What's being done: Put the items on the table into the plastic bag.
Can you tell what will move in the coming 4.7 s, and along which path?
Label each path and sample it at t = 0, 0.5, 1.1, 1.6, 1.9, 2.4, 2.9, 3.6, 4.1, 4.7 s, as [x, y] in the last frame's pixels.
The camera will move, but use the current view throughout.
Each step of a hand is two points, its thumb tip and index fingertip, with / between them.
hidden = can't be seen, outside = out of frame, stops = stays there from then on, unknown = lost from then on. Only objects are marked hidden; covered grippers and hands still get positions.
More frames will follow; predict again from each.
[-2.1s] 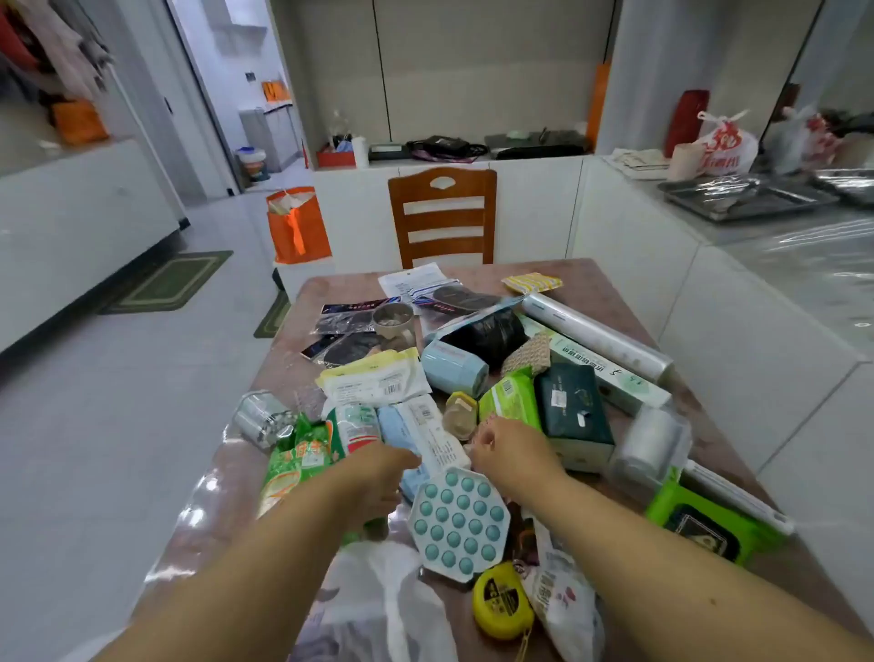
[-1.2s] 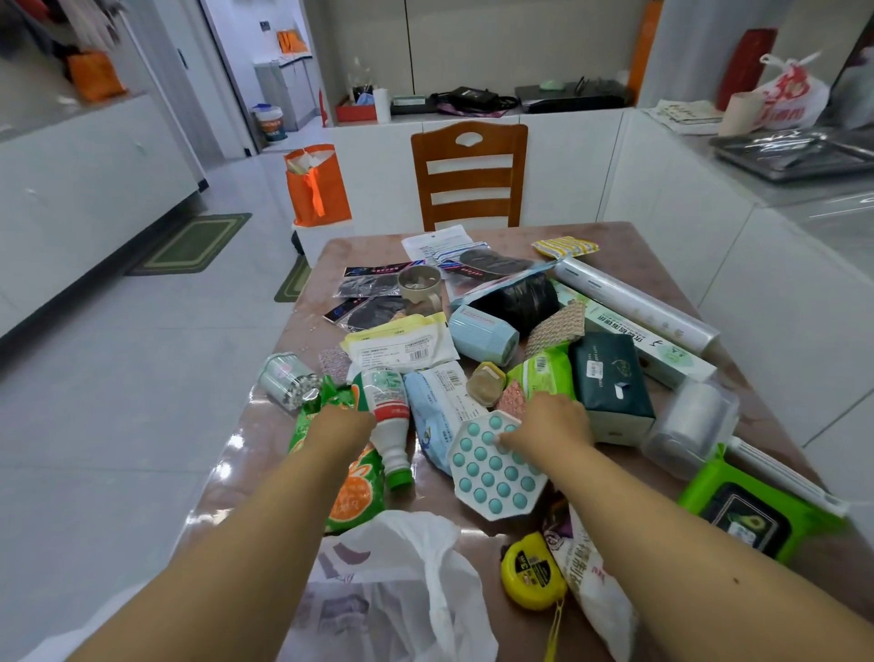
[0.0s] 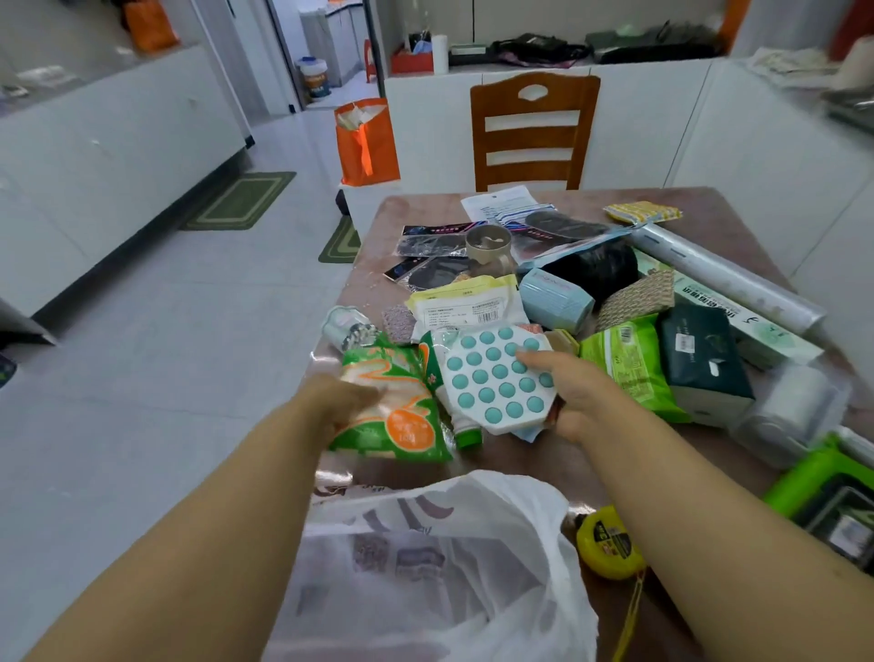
white plastic shopping bag: [423, 573] [423, 573] [396, 617] [515, 576] [515, 576] [515, 576] [515, 576] [456, 599] [463, 577] [460, 563]
octagonal blister pack of teal tablets: [498, 378] [454, 347] [455, 567] [480, 591] stops
reddish scouring pad: hidden [471, 248] [420, 484] [441, 534] [441, 534] [441, 534] hidden hidden hidden hidden
green and orange packet: [389, 405] [400, 289] [346, 508] [416, 641] stops
white printed salt packet: [688, 545] [688, 545] [688, 545] [688, 545] [688, 545] [674, 544] [630, 396] [411, 570] [384, 544] [384, 544]
yellow tape measure: [610, 542] [610, 542] [610, 542] [610, 542] [610, 542] [610, 542] [610, 542] hidden hidden [617, 511]
left hand: [389, 396]/[371, 402] [329, 321]/[391, 359] [291, 499]/[290, 519] [373, 420]/[358, 448] [489, 364]/[489, 394] [575, 419]/[567, 442] [647, 340]/[648, 376] [437, 593]/[435, 539] [496, 501]/[494, 517] [488, 481]/[495, 510]
right hand: [505, 358]/[503, 358] [454, 326]/[446, 308] [429, 580]/[416, 485] [391, 472]/[403, 480] [639, 449]/[692, 475] [622, 528]/[664, 484] [630, 376]/[627, 349] [593, 460]/[613, 483] [621, 435]/[616, 484] [590, 451]/[611, 475]

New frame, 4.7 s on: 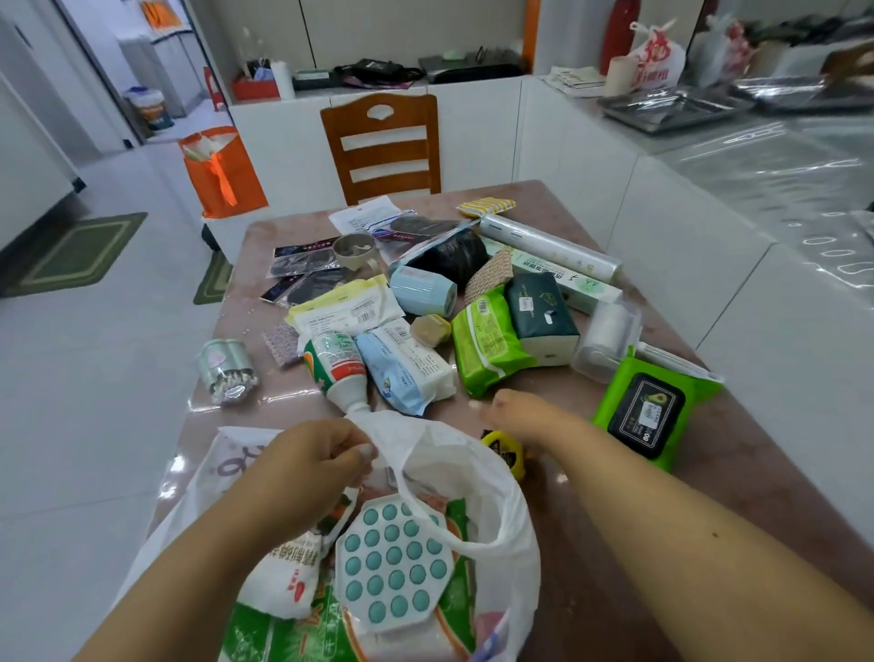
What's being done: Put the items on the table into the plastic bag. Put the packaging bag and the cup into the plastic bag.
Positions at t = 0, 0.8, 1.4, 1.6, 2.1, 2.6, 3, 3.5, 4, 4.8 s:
white plastic shopping bag: [376, 539] [357, 558] [372, 498] [372, 498] [372, 498] [372, 498] [372, 498] [372, 498] [372, 498] hidden
yellow tape measure: [503, 453] [377, 517] [401, 480] [401, 480] [401, 480] [401, 480] [401, 480] [401, 480] [401, 480] hidden
clear cotton swab tub: [228, 370] [228, 370] [228, 370] [222, 367] [234, 368] [224, 405] [427, 532] [403, 541] [403, 541] hidden
toothpick jar with yellow lid: [430, 330] [430, 330] [428, 326] [427, 324] [425, 321] [312, 364] [442, 493] [468, 498] [468, 498] hidden
light blue disposable gloves packet: [437, 242] [437, 242] [437, 242] [437, 242] [437, 242] [437, 242] [437, 242] [437, 242] [437, 242] [422, 225]
left hand: [368, 444]/[377, 465] [215, 430]/[238, 446] [209, 357]/[193, 371] [236, 369]/[178, 362] [254, 394]/[227, 342] [83, 419]/[227, 396] [420, 634]/[408, 504] [404, 469]/[395, 433] [314, 302]/[318, 311] [364, 259]/[374, 276]
right hand: [465, 407]/[489, 423] [335, 548]/[343, 508] [386, 317]/[406, 322] [399, 312]/[420, 324] [412, 306]/[413, 311] [304, 318]/[245, 319] [431, 488]/[429, 484] [424, 459]/[404, 475] [430, 298]/[432, 305] [435, 202]/[444, 194]

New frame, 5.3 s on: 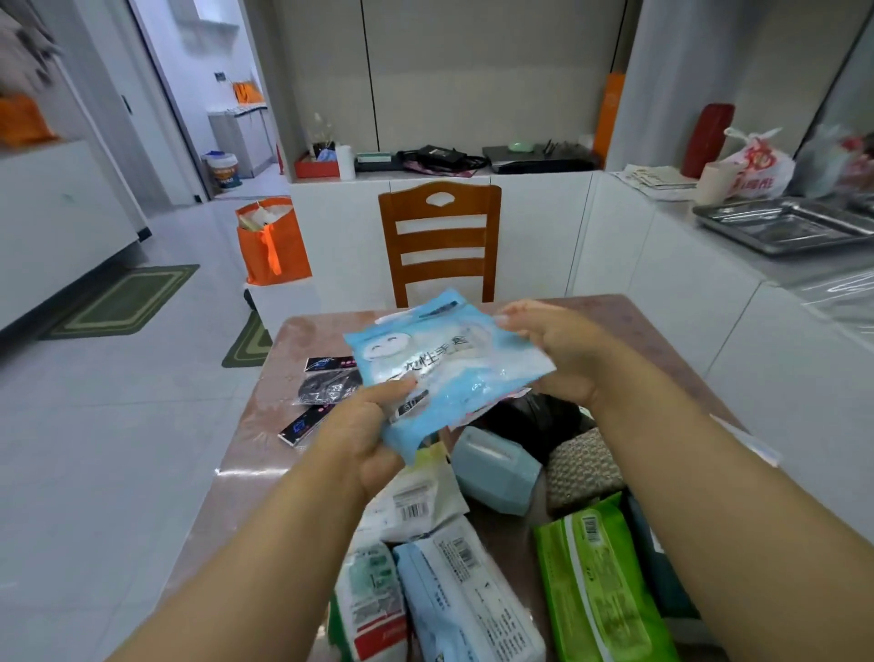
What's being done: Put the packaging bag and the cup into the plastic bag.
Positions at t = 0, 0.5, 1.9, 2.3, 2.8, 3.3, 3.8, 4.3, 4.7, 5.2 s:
light blue disposable gloves packet: [444, 366] [366, 394] [261, 488] [259, 486] [242, 496] [318, 464] [332, 446] [341, 449] [342, 462] [343, 465]
black eye mask in clear wrapper: [473, 356] [463, 354] [227, 471] [235, 469] [211, 471] hidden hidden hidden hidden hidden
black eye mask in clear wrapper: [328, 381] [328, 381] [328, 381] [351, 370] [313, 372] [256, 375] [274, 374] [293, 382] [287, 395] [287, 399]
black eye mask in clear wrapper: [307, 424] [307, 424] [307, 424] [324, 428] [300, 372] [279, 433] [300, 420] [317, 421] [317, 434] [320, 433]
blue striped sponge: [445, 344] [445, 344] [445, 344] [445, 344] [445, 344] [445, 344] [445, 344] [445, 344] [445, 344] [394, 331]
left hand: [421, 379]/[424, 366] [334, 385]/[350, 377] [213, 499]/[219, 479] [216, 497]/[227, 479] [196, 497]/[207, 480] [265, 410]/[284, 412] [283, 420]/[289, 420] [305, 420]/[309, 427] [293, 441]/[303, 437] [295, 442]/[299, 441]
right hand: [496, 332]/[500, 324] [473, 366]/[500, 362] [321, 454]/[336, 397] [343, 419]/[357, 399] [333, 364]/[334, 363] [277, 436]/[278, 425] [472, 327]/[481, 327] [466, 339]/[477, 334] [418, 346]/[433, 326] [419, 335]/[416, 333]

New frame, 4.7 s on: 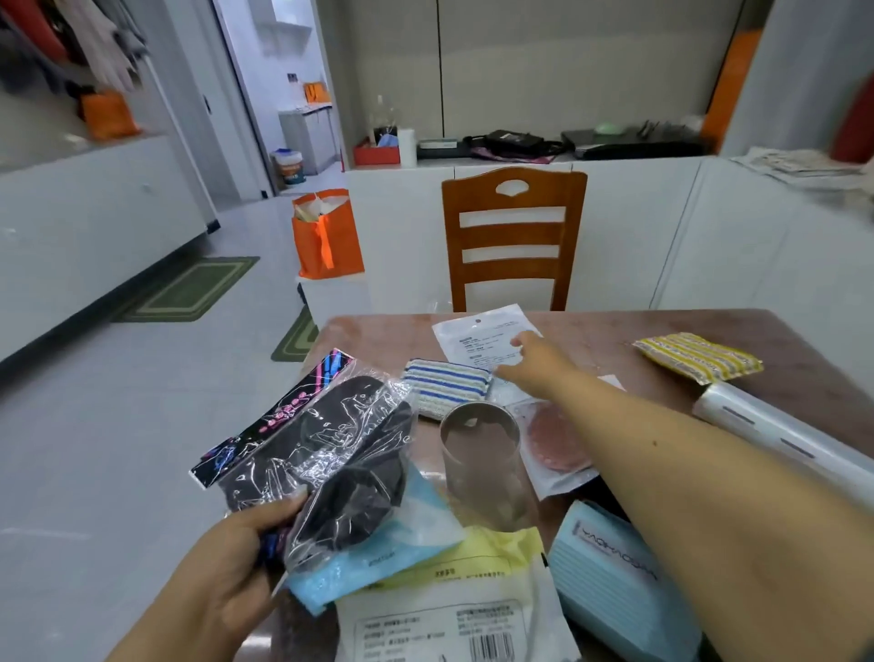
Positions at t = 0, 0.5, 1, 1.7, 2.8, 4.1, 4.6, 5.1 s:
light blue disposable gloves packet: [382, 539] [380, 541] [381, 518] [398, 514] [366, 503] hidden hidden hidden
black eye mask in clear wrapper: [311, 434] [314, 437] [289, 354] [330, 363] [279, 365] hidden outside outside
black eye mask in clear wrapper: [348, 505] [356, 500] [356, 464] [362, 489] [334, 482] hidden hidden hidden
blue striped sponge: [445, 389] [460, 346] [306, 380] [317, 419] [274, 422] hidden hidden hidden
pink mask packet: [560, 438] [560, 438] [560, 438] [583, 437] [534, 272] hidden hidden hidden
flat white mask packet: [486, 343] [486, 343] [486, 343] [486, 343] [534, 232] hidden hidden hidden
left hand: [314, 505]/[331, 495] [318, 504]/[326, 497] [292, 401]/[337, 390] [317, 423]/[338, 422] [280, 426]/[297, 423] unknown
right hand: [491, 367]/[510, 340] [493, 351]/[489, 350] [355, 354]/[370, 361] [601, 420]/[628, 419] [556, 270]/[558, 256] unknown

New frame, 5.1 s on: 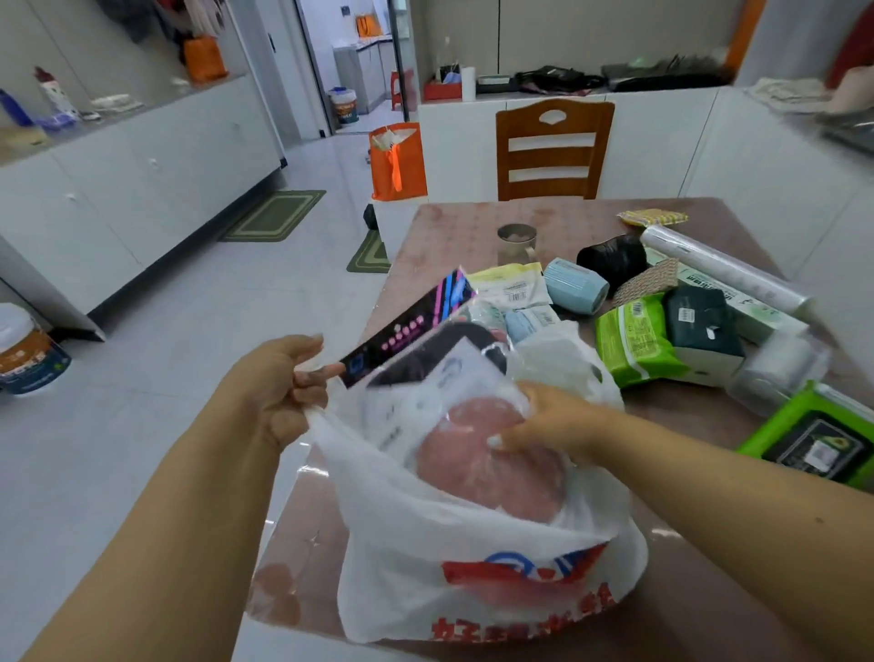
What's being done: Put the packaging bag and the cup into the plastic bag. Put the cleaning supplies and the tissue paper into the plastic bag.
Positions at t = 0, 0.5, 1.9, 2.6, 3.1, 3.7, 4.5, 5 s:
white plastic shopping bag: [478, 525] [483, 510] [471, 503] [499, 409] stops
black eye mask in clear wrapper: [423, 341] hidden [473, 458] stops
beige woven scouring pad: [646, 281] [646, 281] [646, 281] [646, 281] [636, 265] [580, 220] [587, 251] [560, 245]
purple scouring pad: [437, 307] [437, 307] [437, 307] [437, 309] [437, 310] [418, 252] [567, 236] [529, 227]
orange woven scouring pad: [495, 268] [495, 268] [495, 268] [495, 268] [495, 268] [495, 268] [497, 271] [476, 222]
left hand: [323, 345]/[324, 349] [341, 317]/[348, 322] [342, 292]/[352, 317] [569, 197]/[543, 232] [428, 285]/[425, 285] [401, 243]/[403, 253] [489, 262]/[477, 270] [466, 198]/[465, 212]
right hand: [484, 452]/[483, 414] [500, 393]/[564, 387] [456, 344]/[451, 404] [689, 253]/[702, 264] [648, 250]/[653, 266] [603, 193]/[600, 198] [618, 222]/[623, 228] [580, 214]/[576, 220]

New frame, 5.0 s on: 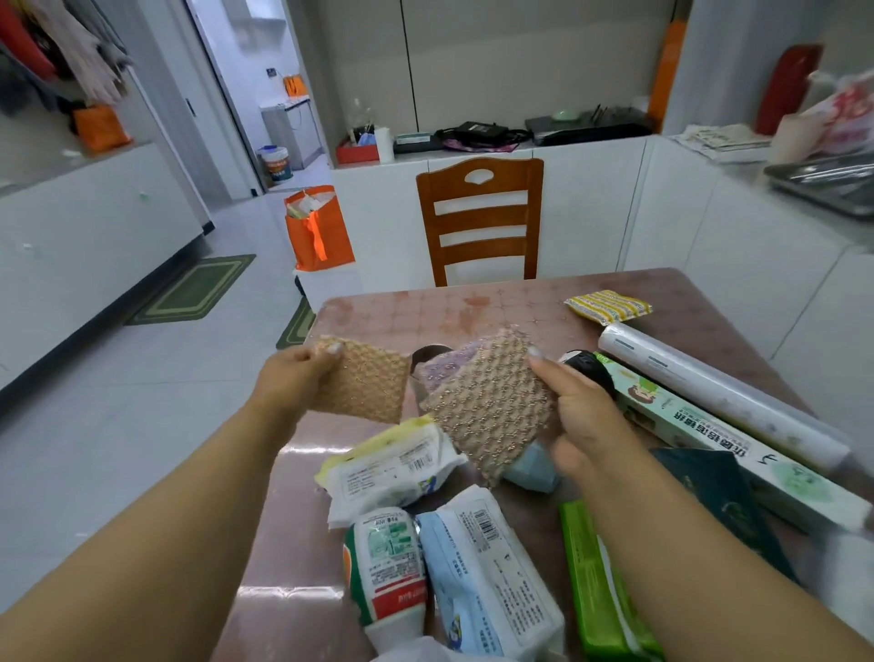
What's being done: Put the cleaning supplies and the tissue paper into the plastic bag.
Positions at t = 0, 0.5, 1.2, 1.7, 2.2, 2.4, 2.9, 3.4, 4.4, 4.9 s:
white plastic shopping bag: [430, 652] [430, 652] [430, 652] [430, 652] [430, 652] outside outside outside stops
beige woven scouring pad: [492, 403] [539, 364] [530, 361] [537, 353] outside outside outside hidden hidden hidden
orange woven scouring pad: [359, 379] [485, 335] [481, 340] hidden hidden hidden hidden hidden hidden hidden
yellow striped sponge: [608, 307] [608, 307] [602, 292] [559, 296] outside outside hidden hidden hidden hidden
lime green wipes pack with white seam: [604, 584] [604, 584] [604, 584] [604, 584] [604, 584] [604, 584] [604, 584] [604, 584] [582, 514] [407, 458]
left hand: [341, 343]/[343, 363] [547, 361]/[517, 366] [537, 357]/[517, 357] [479, 292]/[539, 324] outside outside outside outside [519, 500]/[509, 529] [367, 442]/[402, 442]
right hand: [515, 361]/[511, 361] [585, 280]/[567, 306] [615, 266]/[623, 275] [566, 301]/[542, 302] outside/[425, 655] outside unknown

